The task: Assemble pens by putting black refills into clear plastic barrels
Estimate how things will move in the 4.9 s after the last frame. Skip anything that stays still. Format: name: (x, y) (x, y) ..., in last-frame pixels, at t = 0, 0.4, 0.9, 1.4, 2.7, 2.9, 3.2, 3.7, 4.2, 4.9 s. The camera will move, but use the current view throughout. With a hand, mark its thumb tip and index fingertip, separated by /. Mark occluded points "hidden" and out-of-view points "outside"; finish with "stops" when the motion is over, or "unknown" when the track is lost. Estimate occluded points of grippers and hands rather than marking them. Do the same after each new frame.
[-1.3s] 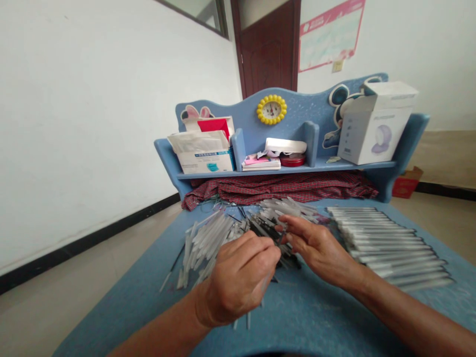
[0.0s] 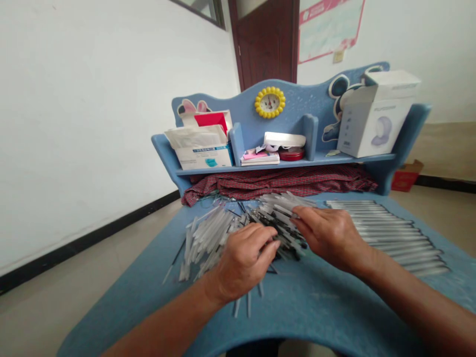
left hand: (276, 243)/(279, 239) (292, 260)/(296, 263) (292, 247)/(294, 249) (270, 226)/(265, 220) (278, 236)/(277, 231) (277, 237)/(277, 231) (277, 239)/(277, 234) (277, 239)/(278, 237) (277, 240)/(278, 238) (274, 242)/(277, 241)
right hand: (295, 221)/(294, 220) (300, 213)/(301, 213) (301, 211)/(304, 217) (289, 233)/(286, 231) (277, 244)/(281, 251) (276, 246)/(282, 251) (276, 247)/(281, 251) (277, 249)/(281, 253) stops

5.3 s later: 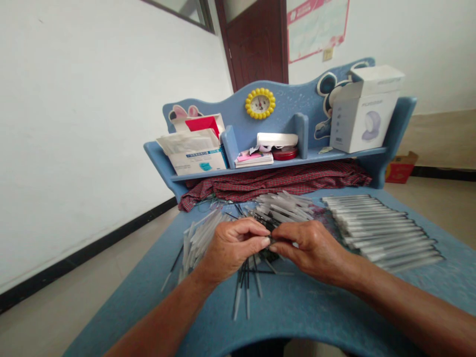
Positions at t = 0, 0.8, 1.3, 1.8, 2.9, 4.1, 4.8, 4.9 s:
clear plastic pen barrel: (295, 245) (287, 242) (284, 241) (284, 241) (279, 239) (280, 238) (279, 236) (276, 235)
left hand: (270, 242)/(271, 242) (269, 240)/(269, 239) (269, 244)/(270, 240) (269, 243)/(271, 240) (267, 239)/(267, 236) (267, 238)/(266, 234) stops
right hand: (273, 246)/(275, 253) (272, 244)/(269, 252) (272, 246)/(273, 250) (270, 240)/(275, 251) (276, 246)/(281, 246) (275, 244)/(281, 244) (275, 244)/(280, 241) (274, 242)/(277, 245)

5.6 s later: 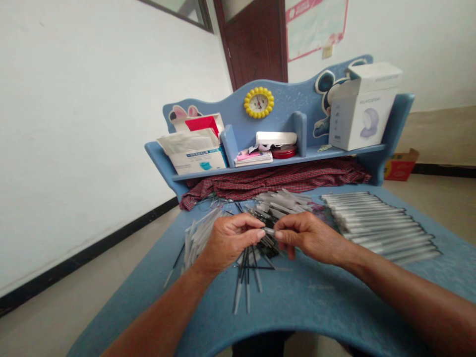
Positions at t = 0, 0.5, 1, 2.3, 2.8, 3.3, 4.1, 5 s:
clear plastic pen barrel: (274, 233) (293, 226) (312, 208) (299, 231) (297, 230) (290, 215) (292, 229) (292, 236)
left hand: (265, 234)/(265, 231) (266, 241)/(267, 240) (264, 245)/(267, 249) (228, 259)/(223, 262) (230, 249)/(228, 254) (272, 254)/(267, 257) (287, 263)/(282, 268) (289, 264)/(292, 269)
right hand: (273, 237)/(281, 248) (283, 223)/(286, 232) (297, 195)/(302, 203) (284, 216)/(297, 221) (284, 212)/(296, 216) (291, 204)/(298, 204) (288, 234)/(290, 235) (293, 241)/(295, 244)

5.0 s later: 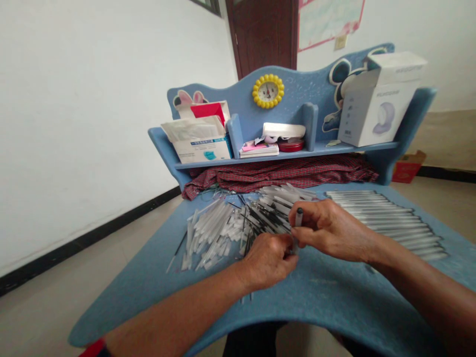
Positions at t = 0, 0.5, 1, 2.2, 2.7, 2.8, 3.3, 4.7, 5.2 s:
clear plastic pen barrel: (296, 229) (299, 230) (299, 227) (299, 224) (301, 213) (296, 213) (282, 226) hidden hidden
left hand: (291, 257)/(294, 262) (293, 258)/(291, 263) (295, 258)/(294, 261) (294, 255)/(292, 258) (286, 246)/(281, 253) (283, 243)/(277, 251) (273, 236)/(267, 247) (219, 223)/(218, 228) (220, 232)/(216, 235)
right hand: (298, 234)/(300, 237) (299, 233)/(300, 234) (300, 234)/(301, 235) (295, 229)/(300, 227) (302, 202)/(301, 193) (302, 198)/(302, 183) (291, 218)/(296, 225) unknown

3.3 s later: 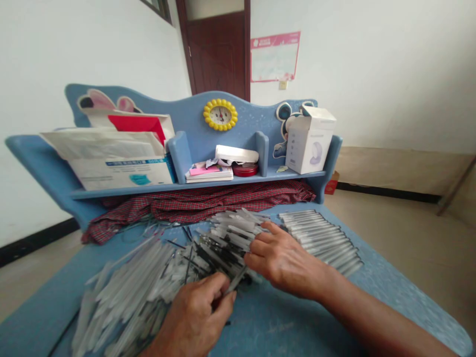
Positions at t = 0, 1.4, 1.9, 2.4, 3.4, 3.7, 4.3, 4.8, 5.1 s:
clear plastic pen barrel: hidden hidden hidden hidden hidden hidden (201, 299) (230, 298) (244, 271)
clear plastic pen barrel: hidden hidden hidden hidden hidden hidden (192, 305) (218, 287) (198, 268)
left hand: (229, 292)/(221, 312) (149, 289)/(146, 299) (150, 306)/(141, 313) (149, 299)/(142, 311) (143, 312)/(148, 311) (147, 306)/(147, 304) (206, 284)/(200, 291) (228, 292)/(223, 300) (206, 272)/(201, 280)

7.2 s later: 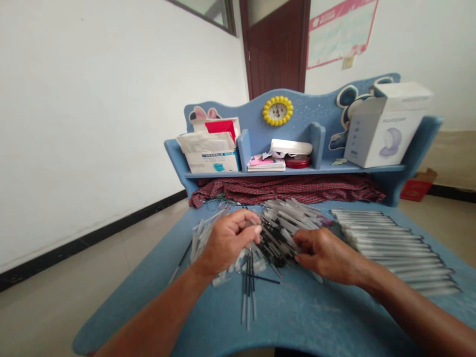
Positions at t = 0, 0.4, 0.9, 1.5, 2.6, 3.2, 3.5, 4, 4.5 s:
clear plastic pen barrel: (306, 259) (298, 252) (297, 253) (294, 251) (305, 242) (296, 262) (292, 263) (289, 263) (288, 262)
left hand: (260, 228)/(259, 229) (250, 214)/(246, 214) (250, 215)/(247, 216) (275, 237)/(277, 234) (279, 267)/(283, 268) (275, 230)/(270, 227) (276, 233)/(272, 229) (277, 235)/(273, 229) (274, 230)/(272, 230)
right hand: (304, 259)/(307, 259) (305, 262)/(304, 263) (303, 263)/(302, 264) (297, 258)/(298, 260) (302, 244)/(300, 246) (295, 265)/(302, 266) (291, 268)/(296, 266) (287, 269)/(287, 268) (287, 269)/(288, 267)

